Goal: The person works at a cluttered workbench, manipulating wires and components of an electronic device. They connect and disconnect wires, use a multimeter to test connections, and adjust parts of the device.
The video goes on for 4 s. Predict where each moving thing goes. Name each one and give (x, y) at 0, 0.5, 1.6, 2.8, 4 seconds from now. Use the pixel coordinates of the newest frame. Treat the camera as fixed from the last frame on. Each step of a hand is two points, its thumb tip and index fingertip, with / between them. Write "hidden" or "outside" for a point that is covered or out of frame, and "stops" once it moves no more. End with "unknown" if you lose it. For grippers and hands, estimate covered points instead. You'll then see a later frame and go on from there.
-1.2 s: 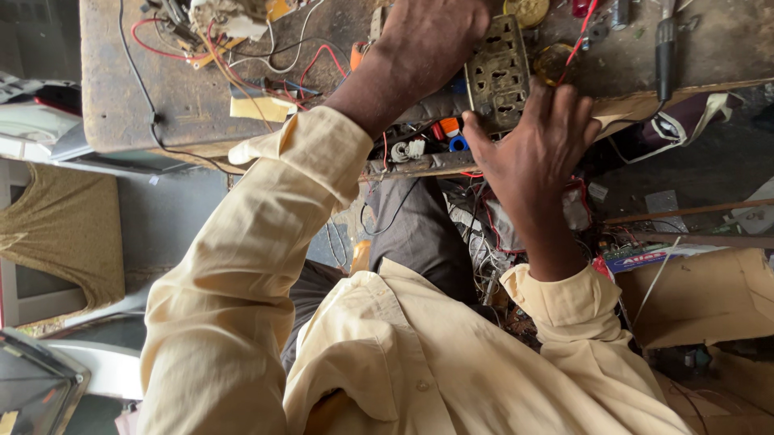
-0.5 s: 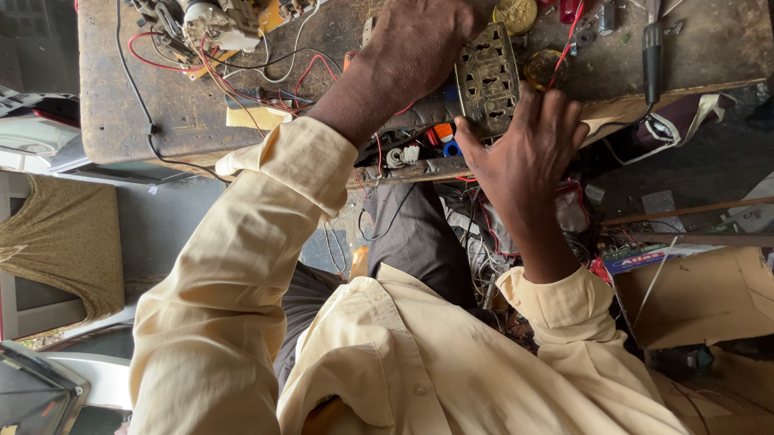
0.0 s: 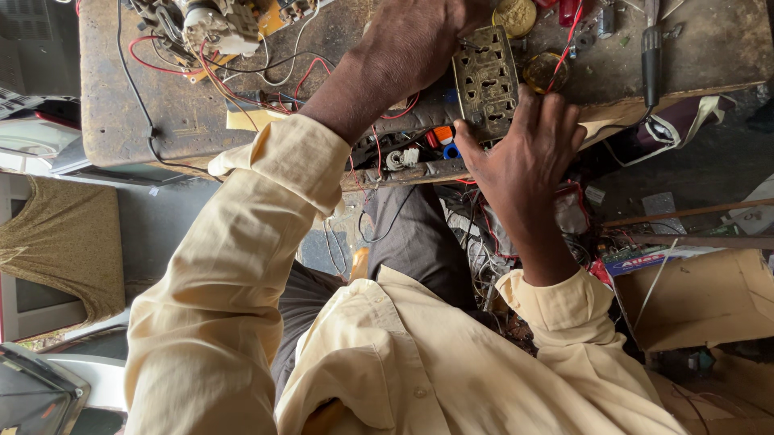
left hand: (449, 23)/(477, 4) (448, 29)/(452, 24) (449, 52)/(448, 57) (445, 40)/(457, 23) (456, 28)/(452, 21)

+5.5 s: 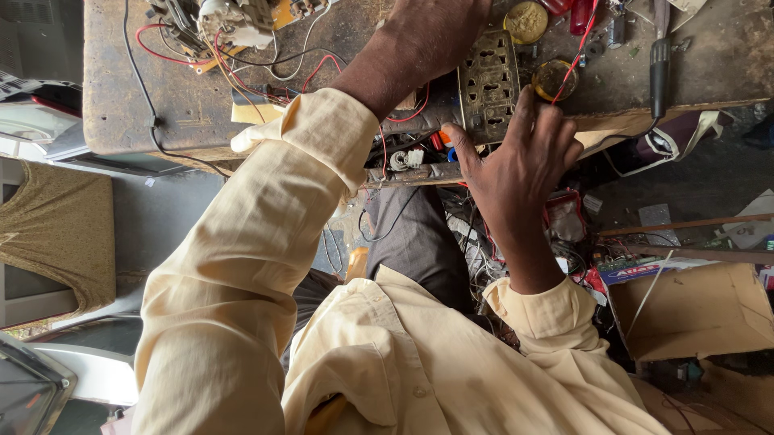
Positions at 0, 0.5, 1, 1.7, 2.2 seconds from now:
worn beige power strip: (489, 86) (458, 75) stops
right hand: (445, 130)/(528, 89) (448, 137)/(532, 88) (448, 165)/(553, 126) (426, 236)/(436, 234) (427, 238)/(437, 233)

